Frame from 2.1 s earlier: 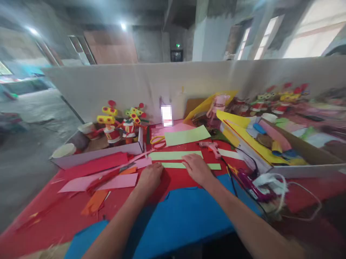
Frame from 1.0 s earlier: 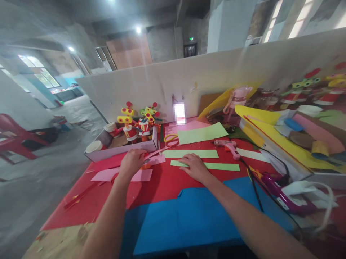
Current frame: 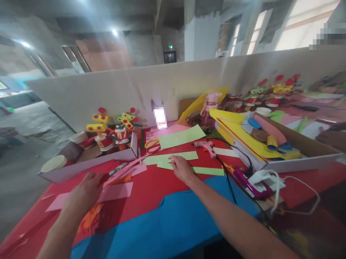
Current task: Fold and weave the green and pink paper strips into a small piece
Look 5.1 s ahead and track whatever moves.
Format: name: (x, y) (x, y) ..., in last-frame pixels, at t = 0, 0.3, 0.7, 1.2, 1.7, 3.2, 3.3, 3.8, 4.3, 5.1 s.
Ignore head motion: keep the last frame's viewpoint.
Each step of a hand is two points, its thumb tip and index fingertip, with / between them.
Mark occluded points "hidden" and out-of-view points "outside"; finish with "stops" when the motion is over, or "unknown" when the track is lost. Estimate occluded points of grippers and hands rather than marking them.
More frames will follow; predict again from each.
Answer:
red utility knife: (115, 173) (131, 160) (133, 155) (137, 168) (131, 175) (123, 179) (124, 179) (126, 177) (129, 174) (134, 173)
narrow light green paper strip: (192, 169) (192, 168) (189, 168) (188, 168) (186, 169) (179, 171) stops
right hand: (173, 163)/(168, 159) (174, 163)/(169, 160) (166, 165)/(164, 158) (167, 166)/(163, 160) (158, 180)/(155, 166) (161, 176)/(162, 162) (162, 172)/(161, 163) (166, 174)/(162, 167) (167, 171)/(162, 166) (165, 175)/(159, 166)

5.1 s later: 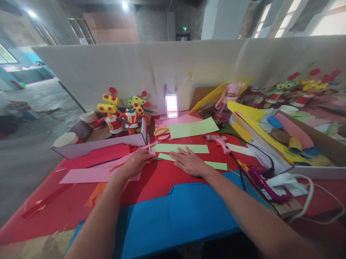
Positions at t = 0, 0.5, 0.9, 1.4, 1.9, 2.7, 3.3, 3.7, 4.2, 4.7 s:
red utility knife: (153, 159) (155, 160) (155, 161) (157, 162) (160, 163) (157, 161) (159, 162) (160, 162) (164, 163) (167, 163)
narrow light green paper strip: (192, 162) (192, 163) (192, 162) (193, 163) (190, 163) (186, 164) stops
left hand: (150, 159)/(157, 158) (153, 161)/(159, 161) (152, 162)/(159, 162) (154, 163)/(160, 162) (156, 163)/(162, 164) (155, 163)/(159, 162) (155, 162)/(161, 162) (157, 163)/(164, 163) (160, 163)/(167, 163) (163, 163)/(170, 164)
right hand: (174, 165)/(168, 155) (173, 165)/(168, 154) (182, 163)/(174, 156) (181, 163)/(174, 157) unknown

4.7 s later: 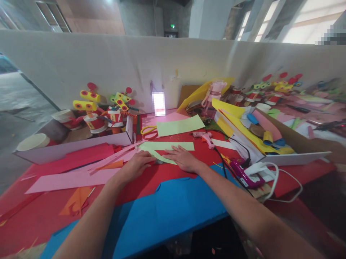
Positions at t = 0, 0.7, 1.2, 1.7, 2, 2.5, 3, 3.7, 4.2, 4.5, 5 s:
red utility knife: (154, 162) (151, 161) (153, 162) (152, 162) (154, 162) (155, 162) (154, 161) (158, 162) (159, 164) (163, 165) (165, 165)
left hand: (150, 162)/(158, 163) (147, 161)/(154, 160) (149, 161)/(155, 162) (149, 162)/(156, 161) (150, 162)/(157, 161) (150, 163)/(158, 162) (149, 162)/(156, 160) (153, 162)/(160, 160) (156, 163)/(163, 162) (159, 164)/(166, 163) (161, 165)/(168, 164)
right hand: (176, 159)/(162, 156) (180, 159)/(170, 157) (179, 159)/(169, 155) (178, 160)/(168, 158) (178, 161)/(168, 158) (177, 159)/(168, 157) (176, 159)/(166, 155) (177, 160)/(167, 158) unknown

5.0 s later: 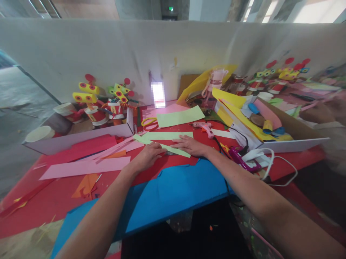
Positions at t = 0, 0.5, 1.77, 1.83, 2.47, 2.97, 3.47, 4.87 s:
red utility knife: (165, 153) (169, 153) (110, 154) (107, 154) (88, 170) stops
narrow light green paper strip: (169, 148) (168, 148) (158, 147) (156, 147) (161, 143) (167, 145) (167, 148) (167, 152)
right hand: (178, 149)/(170, 147) (181, 148)/(171, 147) (163, 155)/(159, 146) (159, 155)/(155, 145) (170, 144)/(164, 142) (164, 149)/(161, 142) (162, 153)/(161, 142) (157, 147)/(159, 153)

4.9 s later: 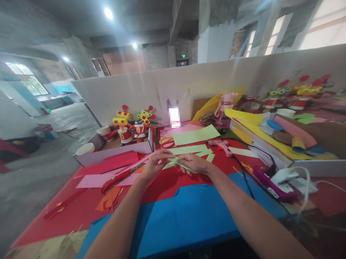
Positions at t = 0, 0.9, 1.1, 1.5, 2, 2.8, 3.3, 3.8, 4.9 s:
narrow light green paper strip: (185, 167) (193, 165) (193, 164) (200, 164) stops
left hand: (171, 160)/(174, 157) (170, 158)/(172, 158) (171, 158)/(171, 159) (172, 157)/(171, 158) (174, 157)/(172, 159) (173, 157)/(172, 160) (172, 157)/(171, 160) (171, 156)/(170, 159) (167, 152)/(167, 154)
right hand: (176, 161)/(177, 168) (170, 161)/(175, 159) (170, 160)/(176, 159) (171, 157)/(175, 160) (173, 157)/(177, 160) (172, 159)/(175, 158) (172, 159)/(174, 160) (172, 158)/(171, 161) (175, 159)/(179, 160)

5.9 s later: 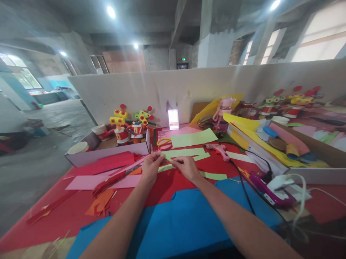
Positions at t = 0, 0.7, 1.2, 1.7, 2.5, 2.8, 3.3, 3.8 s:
left hand: (167, 155)/(164, 157) (172, 159)/(168, 163) (168, 157)/(164, 162) (172, 159)/(168, 164) (167, 156)/(164, 161) (167, 155)/(165, 158) (168, 155)/(167, 160) (172, 158)/(169, 164)

